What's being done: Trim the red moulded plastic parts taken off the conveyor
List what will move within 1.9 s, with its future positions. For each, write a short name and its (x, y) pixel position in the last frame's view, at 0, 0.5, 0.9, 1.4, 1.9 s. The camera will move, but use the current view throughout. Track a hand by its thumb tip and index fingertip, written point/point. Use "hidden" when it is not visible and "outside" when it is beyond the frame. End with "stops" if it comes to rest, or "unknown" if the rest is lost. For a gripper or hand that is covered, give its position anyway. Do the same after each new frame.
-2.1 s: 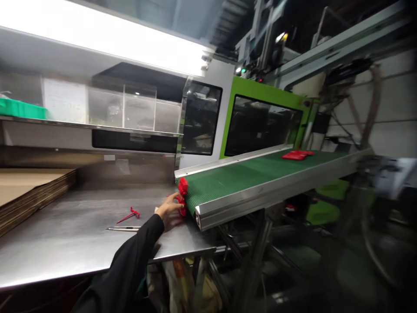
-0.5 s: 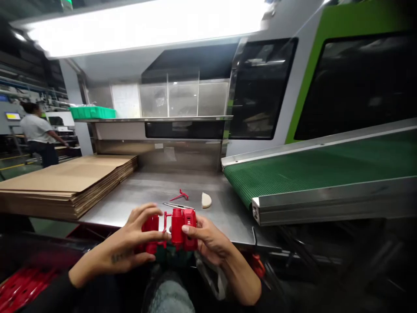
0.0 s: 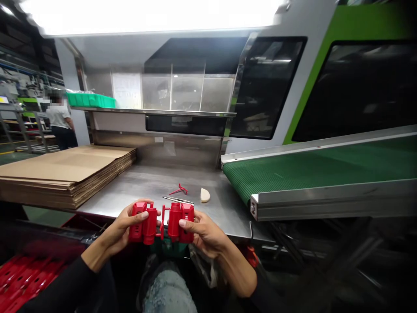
red moulded plastic part: (143, 223) (135, 223) (129, 234) (129, 234) hidden
red moulded plastic part: (180, 223) (173, 222) (170, 228) (170, 242) (201, 210)
left hand: (150, 211)/(152, 201) (144, 213)/(147, 205) (139, 220)/(145, 219) (138, 229)/(142, 219) unknown
right hand: (181, 221)/(175, 210) (172, 222)/(167, 210) (174, 232)/(169, 222) (175, 237)/(169, 231) (199, 203)/(205, 197)

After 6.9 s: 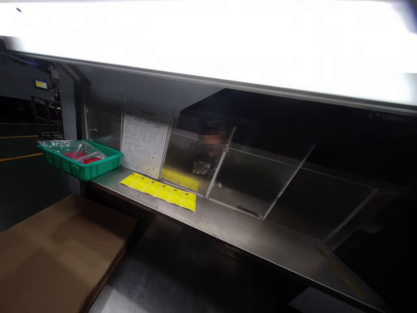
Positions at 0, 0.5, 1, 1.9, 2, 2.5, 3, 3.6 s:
bunch of brown cardboard sheets: (55, 256) (55, 256) (55, 256) (4, 269) (5, 269) outside outside outside

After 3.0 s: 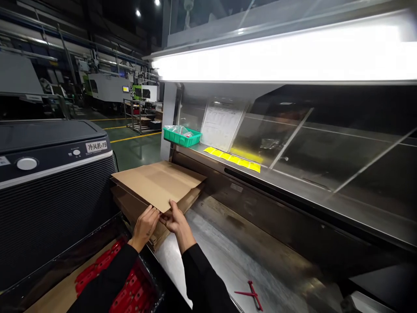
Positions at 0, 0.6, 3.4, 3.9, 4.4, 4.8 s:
left hand: (161, 218)/(162, 211) (159, 237)/(159, 228) unknown

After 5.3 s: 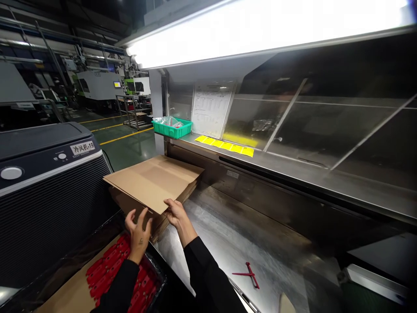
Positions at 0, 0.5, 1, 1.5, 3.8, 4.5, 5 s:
bunch of brown cardboard sheets: (155, 180) (156, 181) (157, 181) hidden (139, 207) (145, 226) (145, 226)
left hand: (149, 220)/(144, 212) (149, 230)/(146, 223) (146, 227)/(143, 224) (151, 235)/(150, 228) (114, 222)/(116, 222) (116, 262)/(124, 258) outside

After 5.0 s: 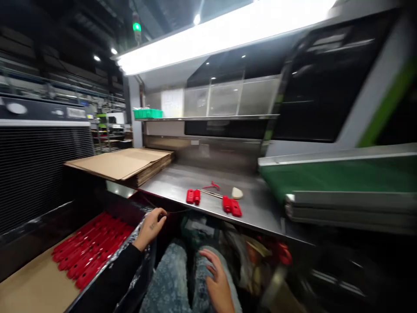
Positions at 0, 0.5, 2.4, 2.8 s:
red moulded plastic part: (193, 197) (193, 197) (185, 188) (195, 207)
left hand: (164, 217)/(164, 216) (201, 202)/(197, 198) (185, 185)/(186, 179) (185, 202)/(193, 195)
right hand: (208, 282)/(202, 258) (248, 217)/(246, 214) (315, 239)/(317, 238) (276, 212)/(282, 213)

